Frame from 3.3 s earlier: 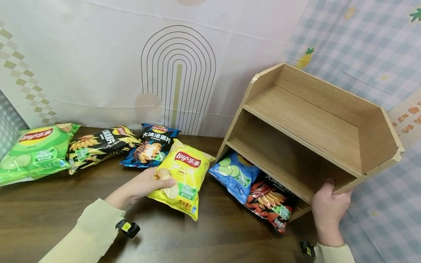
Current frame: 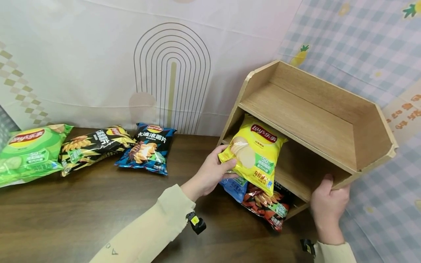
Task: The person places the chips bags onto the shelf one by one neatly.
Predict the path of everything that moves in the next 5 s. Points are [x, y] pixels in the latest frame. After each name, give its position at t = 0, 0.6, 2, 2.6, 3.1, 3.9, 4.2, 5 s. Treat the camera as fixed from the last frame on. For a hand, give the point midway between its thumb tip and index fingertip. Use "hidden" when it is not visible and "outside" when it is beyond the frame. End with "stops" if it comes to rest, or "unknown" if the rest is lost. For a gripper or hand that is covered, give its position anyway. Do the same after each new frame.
yellow Lay's chips bag: [257, 151] [258, 152] [291, 167] stops
left hand: [237, 153] [236, 150] [267, 163] [237, 167] [203, 163] [165, 154] [157, 153] [153, 149]

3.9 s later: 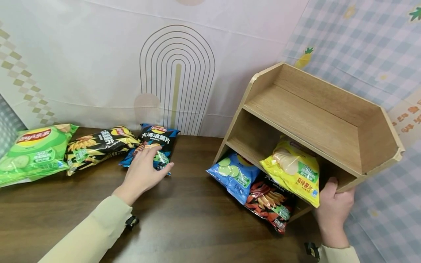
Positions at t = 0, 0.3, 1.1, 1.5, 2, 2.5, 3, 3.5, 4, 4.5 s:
dark blue and black chips bag: [152, 147] [153, 148] [154, 148] [154, 147] [157, 151] [160, 163] [160, 163] [160, 164] [161, 173] [165, 175]
left hand: [169, 155] [161, 153] [157, 149] [158, 146] [161, 152] [162, 162] [151, 159] [151, 164] [154, 173] [157, 171]

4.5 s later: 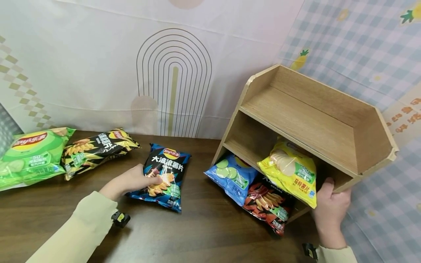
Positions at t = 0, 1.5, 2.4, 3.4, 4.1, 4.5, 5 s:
dark blue and black chips bag: [162, 178] [172, 170] [202, 175] [252, 161] [245, 154] [242, 155] [241, 154]
left hand: [155, 174] [162, 166] [191, 167] [239, 153] [226, 151] [224, 154] [233, 158]

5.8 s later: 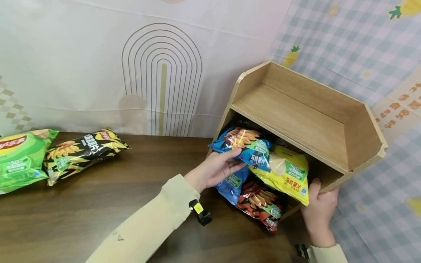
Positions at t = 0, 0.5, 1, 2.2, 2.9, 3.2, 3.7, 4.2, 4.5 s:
left hand: [242, 149] [233, 155] [232, 157] [239, 156] [211, 170] [180, 161] [141, 153] [108, 155] [102, 156]
right hand: [325, 174] [326, 173] [333, 167] stops

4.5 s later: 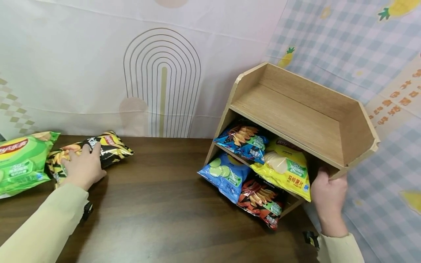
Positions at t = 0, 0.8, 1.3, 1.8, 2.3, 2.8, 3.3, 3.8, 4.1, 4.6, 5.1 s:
black and yellow chips bag: [87, 156] [88, 157] [90, 162] [99, 170] [108, 180] [117, 191] [116, 191] [120, 190] [119, 191] [120, 191] [124, 189]
left hand: [105, 157] [99, 155] [103, 159] [113, 172] [127, 179] [123, 175] [106, 179] [111, 183] [113, 186] [114, 186] [119, 186]

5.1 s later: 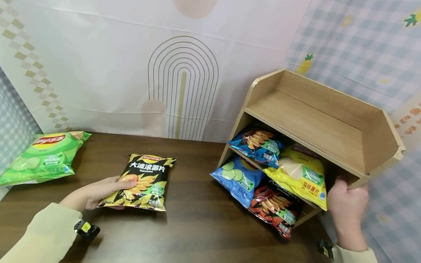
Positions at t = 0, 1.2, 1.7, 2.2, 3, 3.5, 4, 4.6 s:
black and yellow chips bag: [141, 182] [165, 171] [190, 166] [228, 161] [266, 154] [275, 150] [289, 143] [284, 130]
left hand: [136, 180] [156, 171] [180, 165] [213, 162] [247, 153] [253, 149] [266, 145] [253, 123]

